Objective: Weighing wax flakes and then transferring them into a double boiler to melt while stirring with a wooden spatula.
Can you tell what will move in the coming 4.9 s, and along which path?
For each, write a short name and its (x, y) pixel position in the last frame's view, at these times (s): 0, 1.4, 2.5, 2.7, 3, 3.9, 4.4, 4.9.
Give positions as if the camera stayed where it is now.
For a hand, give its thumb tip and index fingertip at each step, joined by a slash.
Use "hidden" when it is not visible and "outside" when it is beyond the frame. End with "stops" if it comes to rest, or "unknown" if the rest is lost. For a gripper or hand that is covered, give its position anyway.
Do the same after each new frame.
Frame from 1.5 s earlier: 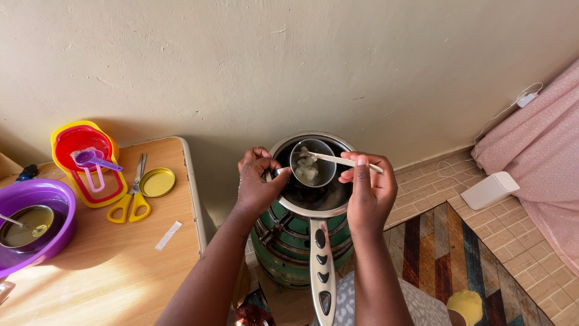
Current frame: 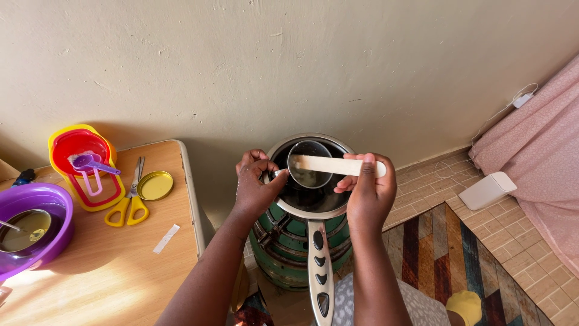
right hand: (375, 158)/(361, 158) (368, 156)/(354, 161) (366, 159)/(352, 167) (368, 158)/(353, 166) (375, 159)/(360, 165) (355, 162)/(349, 166) (366, 161)/(353, 166) (364, 162)/(351, 164)

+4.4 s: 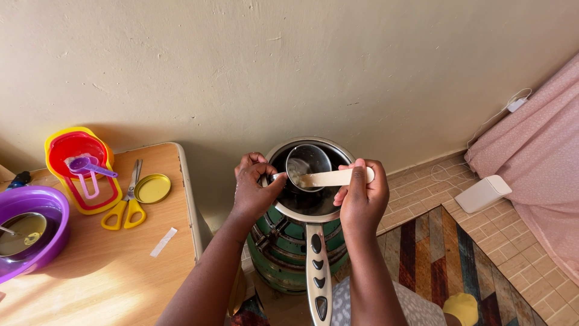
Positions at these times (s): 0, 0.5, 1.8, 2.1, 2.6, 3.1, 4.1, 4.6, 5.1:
flat wooden spatula: (335, 178) (332, 176) (337, 166) (336, 170) (335, 178) (336, 171) (329, 170) (337, 180) (336, 171)
right hand: (364, 164)/(351, 169) (362, 165)/(349, 167) (352, 166)/(347, 166) (350, 164)/(343, 164) (363, 164)/(346, 170) (372, 162)/(357, 164) (335, 170)/(331, 169) (364, 165)/(347, 171) (372, 165)/(356, 165)

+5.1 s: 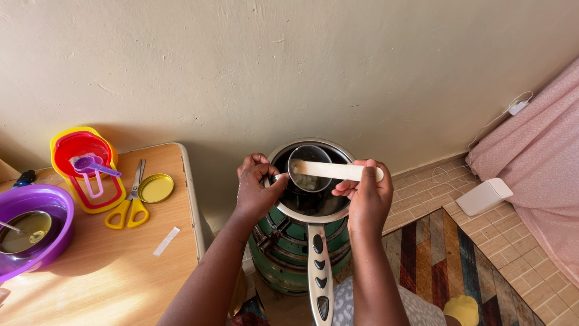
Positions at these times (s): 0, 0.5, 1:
right hand: (374, 165)/(357, 165) (352, 165)/(342, 168) (376, 166)/(359, 170)

